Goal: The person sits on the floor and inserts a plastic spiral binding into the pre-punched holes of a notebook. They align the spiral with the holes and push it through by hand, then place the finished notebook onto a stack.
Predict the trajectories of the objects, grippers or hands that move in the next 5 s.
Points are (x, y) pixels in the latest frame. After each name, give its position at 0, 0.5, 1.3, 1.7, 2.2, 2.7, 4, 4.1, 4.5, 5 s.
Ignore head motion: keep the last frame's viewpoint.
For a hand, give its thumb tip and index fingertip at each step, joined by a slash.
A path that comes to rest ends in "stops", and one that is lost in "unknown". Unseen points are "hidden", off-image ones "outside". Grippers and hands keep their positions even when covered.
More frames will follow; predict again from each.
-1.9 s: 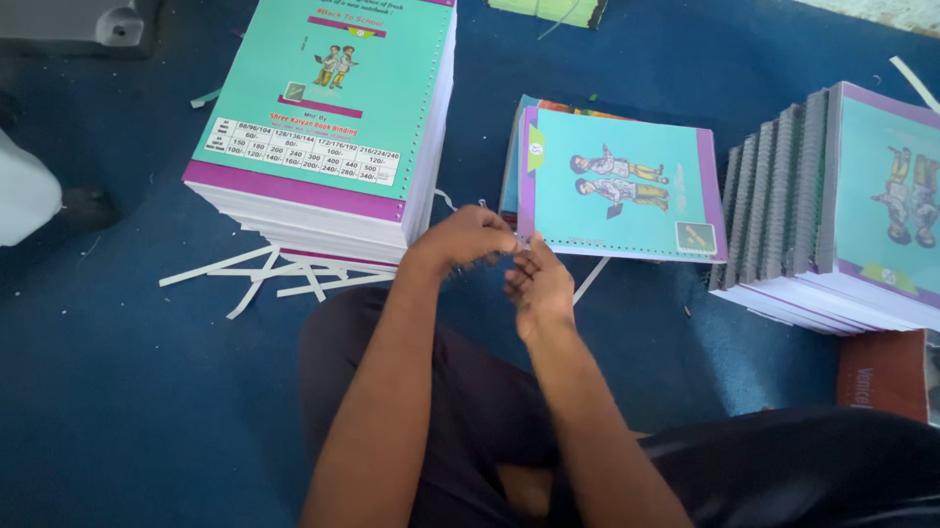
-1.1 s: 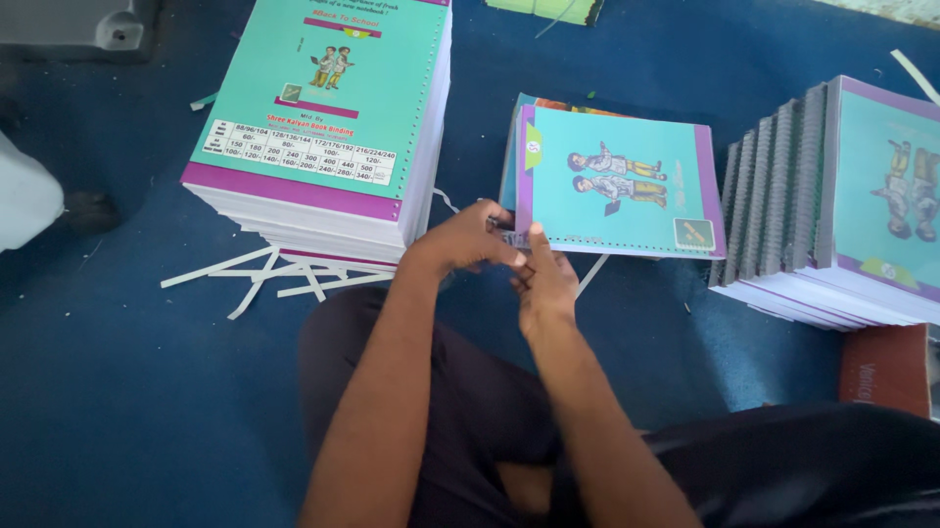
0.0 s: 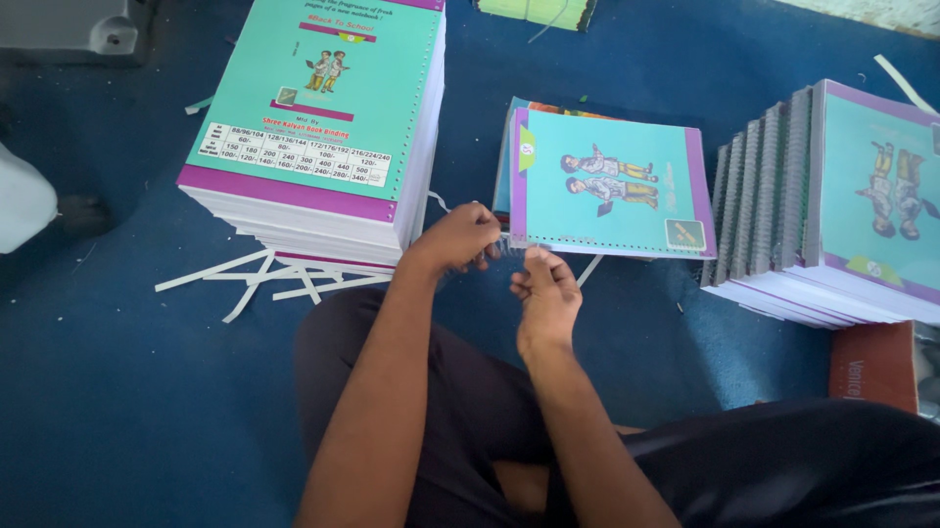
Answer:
left hand: (496, 229)/(496, 233) (500, 230)/(497, 237) (511, 211)/(508, 226) (516, 241)/(499, 231) (515, 230)/(500, 249) (515, 237)/(502, 233) (516, 234)/(500, 218) (518, 230)/(513, 235) (521, 214)/(503, 239) (522, 223)/(515, 227)
right hand: (533, 251)/(533, 255) (538, 239)/(533, 245) (530, 225)/(527, 247) (528, 219)/(523, 248) (531, 235)/(521, 245) (533, 225)/(520, 245) (596, 241)/(581, 257) (562, 246)/(551, 256) (537, 232)/(522, 246) (538, 229)/(517, 251)

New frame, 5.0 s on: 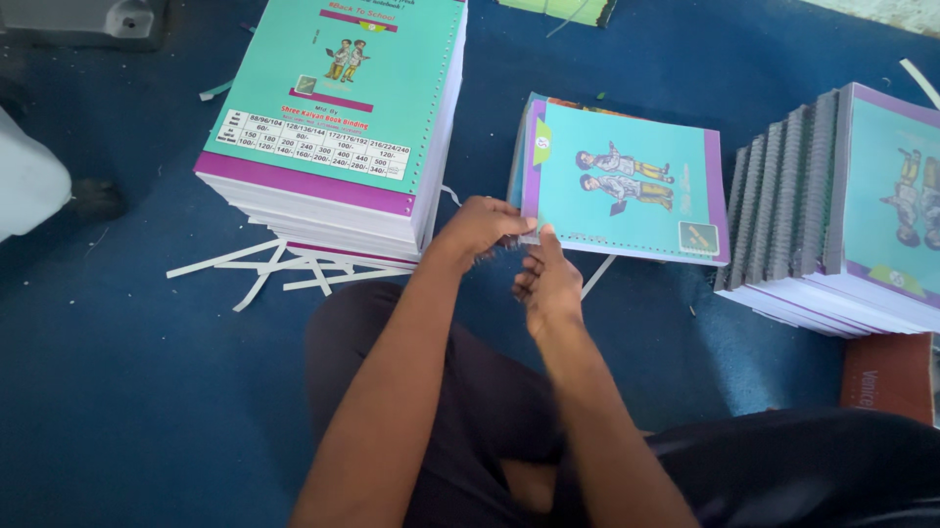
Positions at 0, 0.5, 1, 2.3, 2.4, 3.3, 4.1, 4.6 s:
clear plastic spiral coil: (496, 249) (495, 255) (511, 236) (515, 239) (515, 241) (508, 244) stops
left hand: (534, 222)/(526, 226) (529, 225)/(515, 228) (521, 246)/(512, 217) (521, 237)/(514, 218) (515, 240)/(515, 217) (526, 220)/(518, 229) (527, 242)/(528, 233) (540, 215)/(537, 225)
right hand: (550, 229)/(528, 251) (550, 225)/(527, 237) (544, 224)/(533, 236) (552, 247)/(553, 248) (552, 243)/(552, 243) (554, 235)/(542, 247) (555, 225)/(540, 247) (592, 221)/(559, 238)

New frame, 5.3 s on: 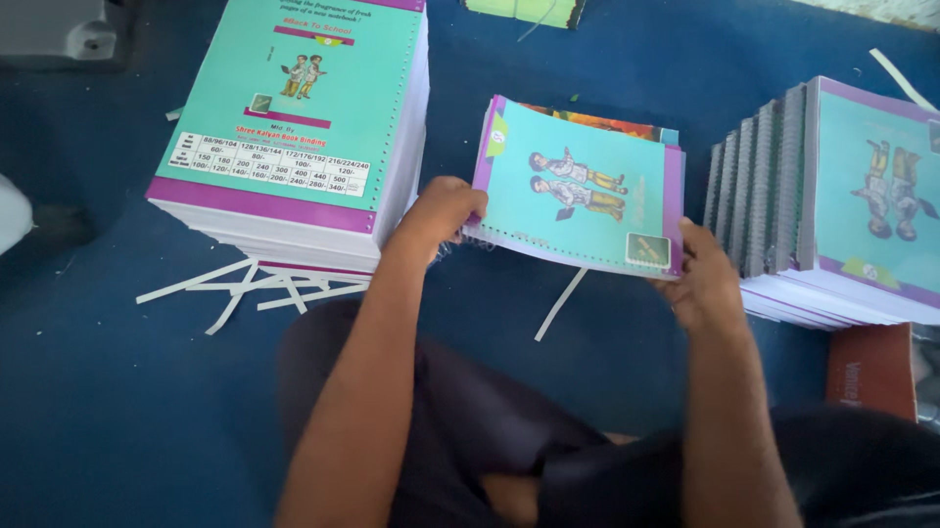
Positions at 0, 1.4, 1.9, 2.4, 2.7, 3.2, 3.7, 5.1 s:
teal and purple punched notebook: (579, 188) (594, 146) (594, 133) (586, 133) (587, 129) (606, 193) (604, 193) (595, 169)
clear plastic spiral coil: (455, 245) hidden hidden hidden hidden (487, 225) stops
left hand: (484, 203)/(482, 210) (481, 144)/(478, 108) (491, 141)/(475, 100) (488, 144)/(466, 105) (484, 142)/(472, 112) (530, 186)/(517, 175) (529, 192)/(507, 174) (532, 164)/(531, 173)
right hand: (689, 216)/(663, 223) (670, 184)/(668, 160) (656, 174)/(675, 136) (638, 189)/(654, 159) (642, 180)/(649, 159) (675, 216)/(676, 204) (672, 222)/(687, 216) (593, 193)/(594, 186)

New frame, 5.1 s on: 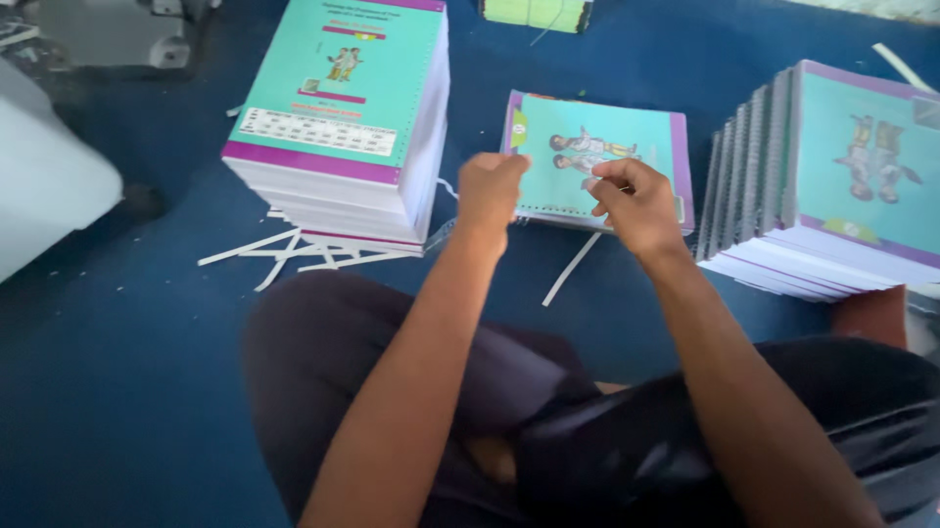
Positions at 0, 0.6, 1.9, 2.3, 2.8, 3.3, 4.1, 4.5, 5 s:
teal and purple punched notebook: (596, 161) (607, 178) (604, 192) stops
clear plastic spiral coil: (446, 235) (487, 243) (457, 265) (452, 264) (452, 271) (456, 259) (455, 259) (452, 266) (455, 257)
left hand: (527, 159)/(529, 167) (544, 247)/(529, 236) (499, 257)/(483, 240) (500, 230)/(499, 242) (494, 249)/(487, 242) (500, 244)/(480, 246) (491, 238)/(499, 243) (499, 238)/(490, 246) (498, 252)/(488, 241)
right hand: (595, 188)/(596, 179) (569, 244)/(564, 243) (538, 297)/(531, 299) (530, 296)/(523, 299) (534, 256)/(523, 267) (534, 252)/(510, 264) (528, 250)/(530, 251) (518, 262)/(525, 248) (573, 252)/(549, 257)

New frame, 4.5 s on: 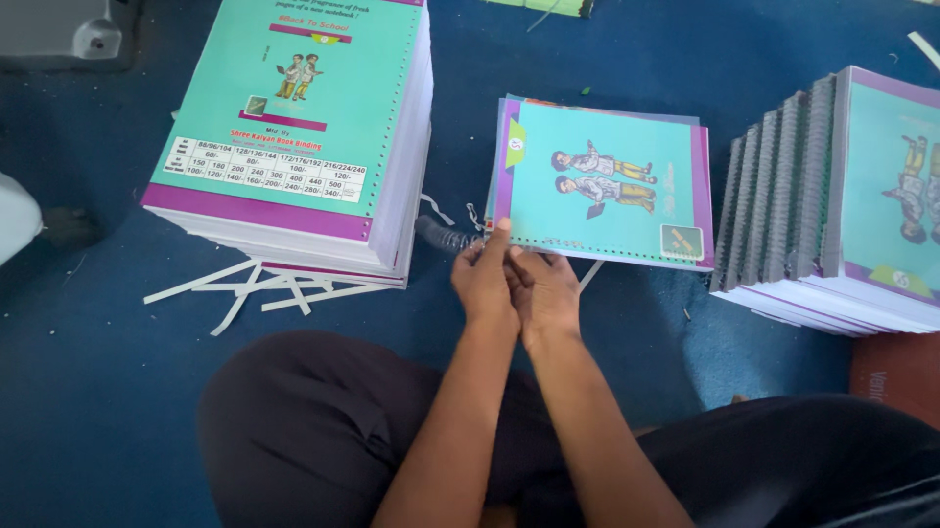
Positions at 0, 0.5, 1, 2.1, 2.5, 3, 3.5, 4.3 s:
right hand: (519, 250)/(526, 238) (573, 242)/(549, 247) (613, 245)/(594, 247) (531, 264)/(528, 258) (541, 256)/(531, 256) (541, 244)/(525, 254) (541, 244)/(529, 252) (538, 240)/(538, 236)

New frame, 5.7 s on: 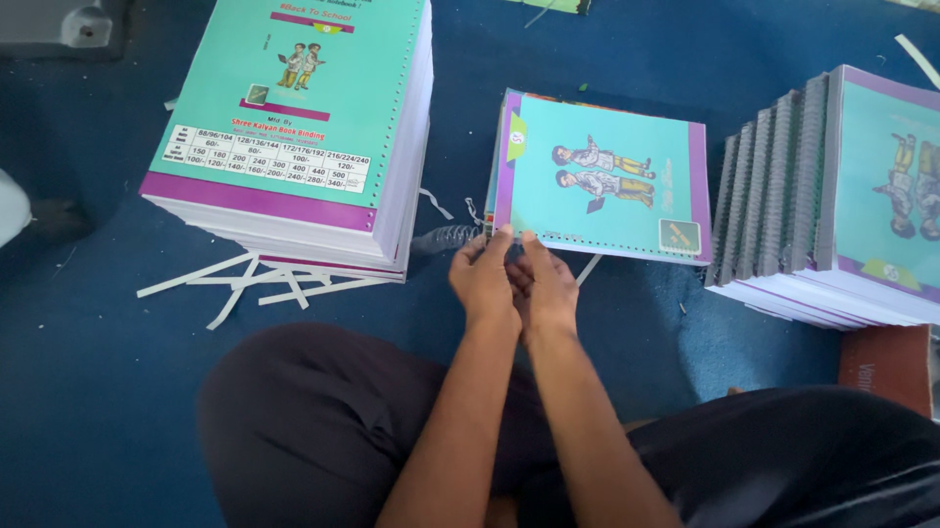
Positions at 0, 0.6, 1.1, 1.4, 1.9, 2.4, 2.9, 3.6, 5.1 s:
left hand: (505, 230)/(493, 237) (503, 232)/(494, 234) (487, 232)/(487, 227) (494, 237)/(482, 229) (480, 227)/(484, 225) (483, 220)/(490, 231) (489, 216)/(493, 238) (501, 225)/(486, 235) (504, 229)/(490, 225)
right hand: (533, 240)/(531, 253) (543, 249)/(539, 251) (542, 238)/(530, 250) (544, 226)/(527, 254) (535, 223)/(529, 234) (525, 232)/(526, 234) (531, 238)/(519, 242) (547, 250)/(544, 253) (551, 242)/(545, 244)

